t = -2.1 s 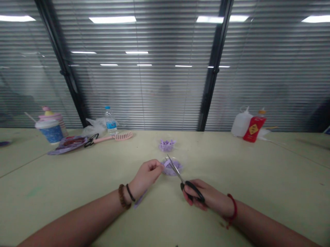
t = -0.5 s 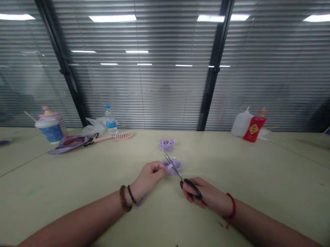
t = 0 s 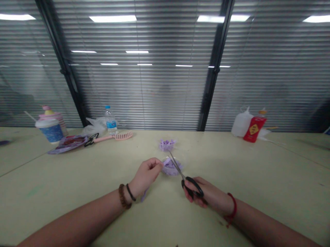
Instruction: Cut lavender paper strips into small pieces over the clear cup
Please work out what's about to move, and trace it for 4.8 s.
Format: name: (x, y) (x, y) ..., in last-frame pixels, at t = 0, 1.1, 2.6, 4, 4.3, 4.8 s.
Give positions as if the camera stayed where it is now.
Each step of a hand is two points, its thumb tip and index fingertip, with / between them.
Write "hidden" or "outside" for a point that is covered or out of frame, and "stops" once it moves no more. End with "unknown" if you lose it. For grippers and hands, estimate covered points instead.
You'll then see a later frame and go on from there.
lavender paper strip: (145, 193) (148, 191) (166, 167) (165, 165) (167, 167) (168, 169)
left hand: (163, 164)/(161, 170) (165, 165)/(162, 172) (166, 169)/(163, 174) (166, 166)/(163, 173) (169, 167)/(165, 175) (170, 169)/(166, 176)
right hand: (183, 179)/(188, 197) (182, 181)/(190, 194) (181, 183)/(190, 197) (181, 181)/(189, 198) (180, 190)/(188, 206) (179, 190)/(188, 205)

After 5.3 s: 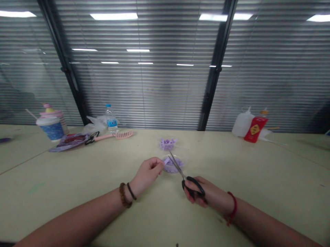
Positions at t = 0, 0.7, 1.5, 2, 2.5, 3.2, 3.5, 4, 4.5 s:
left hand: (165, 163)/(162, 170) (168, 167)/(164, 174) (168, 168)/(162, 175) (168, 167)/(164, 174) (165, 162)/(163, 168) (170, 168)/(165, 175) (167, 166)/(163, 173) (167, 164)/(163, 173) (169, 167)/(165, 175)
right hand: (184, 181)/(190, 199) (181, 181)/(189, 198) (180, 187)/(188, 202) (183, 178)/(189, 195) (184, 185)/(190, 202) (181, 186)/(190, 201) (180, 182)/(189, 198) (181, 187)/(189, 205) (180, 186)/(189, 204)

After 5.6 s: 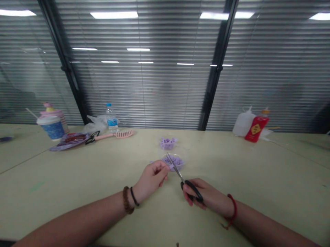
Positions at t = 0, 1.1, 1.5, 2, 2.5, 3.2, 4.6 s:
black-handled scissors: (183, 180) (182, 181) (182, 182) (181, 181) (190, 171) (197, 165) (196, 165)
left hand: (170, 168)/(167, 175) (170, 167)/(165, 176) (170, 168)/(167, 175) (169, 166)/(166, 174) (169, 165)/(167, 170) (153, 162)/(155, 164) unknown
right hand: (181, 185)/(188, 201) (181, 188)/(187, 204) (180, 187)/(187, 203) (178, 187)/(188, 201) (181, 182)/(184, 185) (189, 173)/(189, 177) (189, 175)/(191, 181)

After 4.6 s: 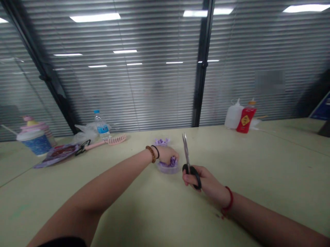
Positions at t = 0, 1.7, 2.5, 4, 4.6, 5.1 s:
black-handled scissors: (189, 165) (188, 164) (189, 165) (190, 165) (192, 177) (193, 188)
lavender paper strip: hidden hidden hidden (155, 120) (176, 204) (176, 205)
right hand: (182, 176)/(186, 182) (182, 176)/(185, 180) (182, 177)/(186, 181) (183, 177)/(185, 180) (179, 204)/(181, 189) (177, 212)/(181, 199)

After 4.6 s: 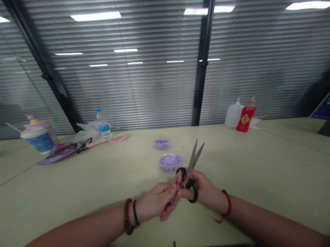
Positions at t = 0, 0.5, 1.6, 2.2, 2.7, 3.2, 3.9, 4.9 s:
black-handled scissors: (190, 172) (191, 183) (190, 179) (203, 153) (199, 153) (194, 160) (179, 181) (181, 173)
lavender paper strip: (174, 198) (174, 199) (170, 206) (160, 185) (170, 175) (166, 164) (167, 169) (162, 164)
left hand: (178, 182)/(174, 201) (178, 189)/(174, 205) (180, 189)/(175, 208) (141, 203)/(128, 220) (145, 163)/(144, 170) (162, 167)/(163, 176) (166, 171)/(165, 178) (159, 164)/(158, 171)
right hand: (177, 197)/(179, 184) (175, 205)/(179, 193) (175, 198)/(180, 192) (192, 166)/(195, 164) (188, 169)/(191, 167) (187, 174)/(186, 178) (176, 184)/(180, 199) (176, 176)/(184, 193)

